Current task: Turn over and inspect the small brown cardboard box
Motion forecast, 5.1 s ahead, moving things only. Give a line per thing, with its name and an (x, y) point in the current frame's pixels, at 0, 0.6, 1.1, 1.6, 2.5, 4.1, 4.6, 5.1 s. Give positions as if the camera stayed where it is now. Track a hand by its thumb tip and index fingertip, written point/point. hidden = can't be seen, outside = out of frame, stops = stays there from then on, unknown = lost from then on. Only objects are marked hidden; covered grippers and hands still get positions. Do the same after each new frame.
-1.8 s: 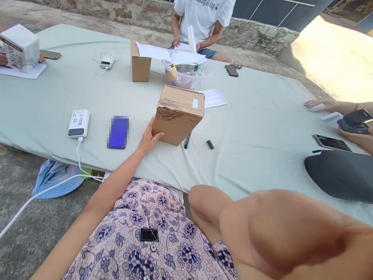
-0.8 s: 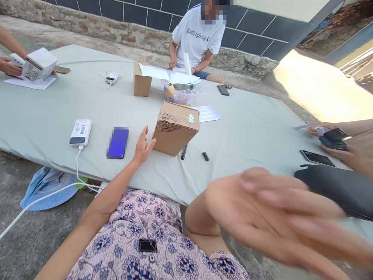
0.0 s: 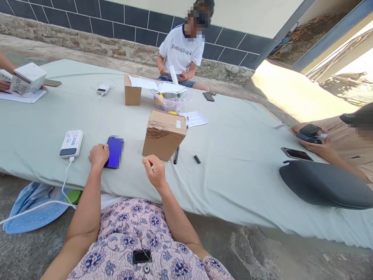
small brown cardboard box with scribbles: (164, 135) (164, 135) (164, 135) (164, 135) (164, 135) (162, 132) (164, 136) (157, 140)
smartphone with blue-purple screen: (114, 152) (117, 150) (145, 147) (148, 148) (109, 150) stops
left hand: (107, 146)/(109, 150) (110, 144)/(109, 144) (136, 143)/(133, 143) (139, 145)/(135, 143) (104, 144)/(104, 146) (147, 132)/(145, 122) (141, 140)/(137, 134) (132, 143)/(132, 135)
right hand: (145, 159)/(145, 167) (150, 159)/(148, 165) (149, 174)/(150, 157) (148, 176)/(150, 163) (194, 143)/(188, 144) (164, 151)/(172, 142) (179, 148)/(185, 141) (172, 150)/(176, 141)

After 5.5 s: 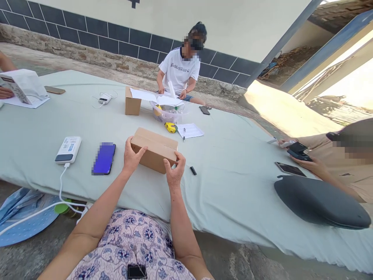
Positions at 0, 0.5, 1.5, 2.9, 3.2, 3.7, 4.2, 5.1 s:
small brown cardboard box with scribbles: (154, 150) (154, 154) (158, 146) (163, 142) (169, 146) (172, 155) (168, 152) (164, 153)
left hand: (146, 146)/(134, 136) (152, 153)/(134, 140) (145, 148)/(142, 137) (153, 160)/(144, 145) (150, 165)/(147, 147) (145, 165)/(149, 150) (153, 157)/(145, 148) (156, 158)/(146, 149)
right hand: (166, 159)/(175, 152) (165, 157)/(175, 154) (161, 164)/(165, 158) (157, 167)/(155, 157) (160, 168)/(164, 158) (180, 163)/(189, 156) (179, 166)/(182, 160) (171, 159)/(183, 158)

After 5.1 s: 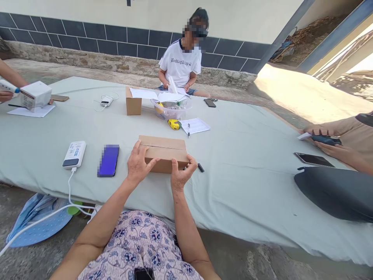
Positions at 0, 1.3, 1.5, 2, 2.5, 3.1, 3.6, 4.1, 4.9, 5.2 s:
small brown cardboard box with scribbles: (163, 153) (163, 154) (163, 154) (163, 154) (158, 148) (166, 145) (159, 151) (159, 152) (155, 147) (159, 149)
left hand: (158, 158)/(148, 149) (159, 158)/(148, 150) (163, 161)/(149, 149) (158, 160)/(149, 151) (145, 152)/(139, 145) (144, 154)/(145, 152) (156, 163)/(142, 149) (155, 161)/(144, 148) (158, 168)/(142, 149) (155, 168)/(147, 152)
right hand: (174, 158)/(187, 156) (179, 161)/(187, 158) (170, 160)/(188, 155) (182, 160)/(190, 155) (181, 159)/(186, 156) (175, 164)/(184, 154) (164, 164)/(171, 157) (172, 163)/(173, 159) (162, 166)/(159, 161) (157, 166)/(162, 160)

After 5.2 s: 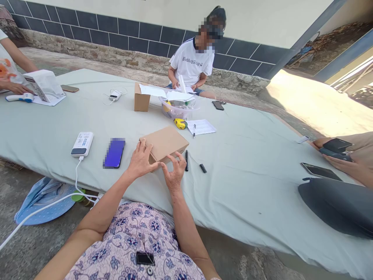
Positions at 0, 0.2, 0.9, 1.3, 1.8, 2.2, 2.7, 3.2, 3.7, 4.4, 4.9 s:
left hand: (159, 164)/(152, 147) (154, 163)/(156, 152) (151, 153)/(147, 143) (141, 148)/(143, 143) (161, 158)/(149, 141) (156, 154)/(148, 142) (144, 148)/(143, 141) (139, 149)/(140, 148) (139, 149)/(139, 150) (140, 145)/(140, 144) (139, 144)/(141, 144)
right hand: (162, 162)/(167, 156) (170, 159)/(183, 153) (180, 159)/(180, 157) (180, 160)/(180, 157) (166, 160)/(184, 154) (175, 159)/(186, 155) (183, 159)/(183, 156) (176, 161)/(179, 154) (176, 161)/(183, 153) (182, 161)/(184, 156) (182, 161)/(183, 156)

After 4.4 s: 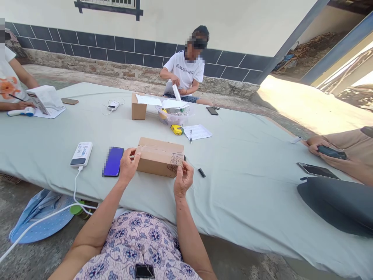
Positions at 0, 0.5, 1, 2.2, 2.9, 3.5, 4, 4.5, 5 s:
small brown cardboard box with scribbles: (160, 157) (160, 157) (160, 157) (165, 159) (158, 154) (166, 149) (159, 149) (161, 147) (158, 151)
left hand: (138, 153)/(138, 151) (138, 152)/(139, 151) (139, 151)/(139, 150) (162, 167)/(150, 153) (145, 155)/(142, 147) (142, 152)/(142, 151) (141, 152)/(142, 157) (142, 153)/(145, 155) (149, 160)/(144, 154)
right hand: (180, 167)/(181, 162) (180, 167)/(181, 162) (180, 166)/(181, 161) (173, 168)/(184, 166) (184, 164)/(183, 160) (176, 165)/(186, 155) (168, 166)/(173, 155) (171, 164)/(172, 158) (171, 165)/(173, 161)

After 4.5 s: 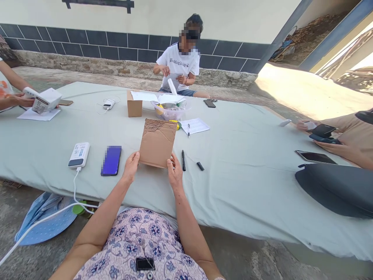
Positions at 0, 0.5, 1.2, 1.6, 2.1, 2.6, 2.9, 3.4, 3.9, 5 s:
left hand: (139, 151)/(142, 153) (146, 157)/(141, 152) (156, 161)/(144, 150) (156, 160)/(145, 149) (152, 158)/(144, 148) (152, 157)/(143, 147) (150, 155)/(142, 146) (152, 156)/(144, 148) (140, 154)/(142, 152) unknown

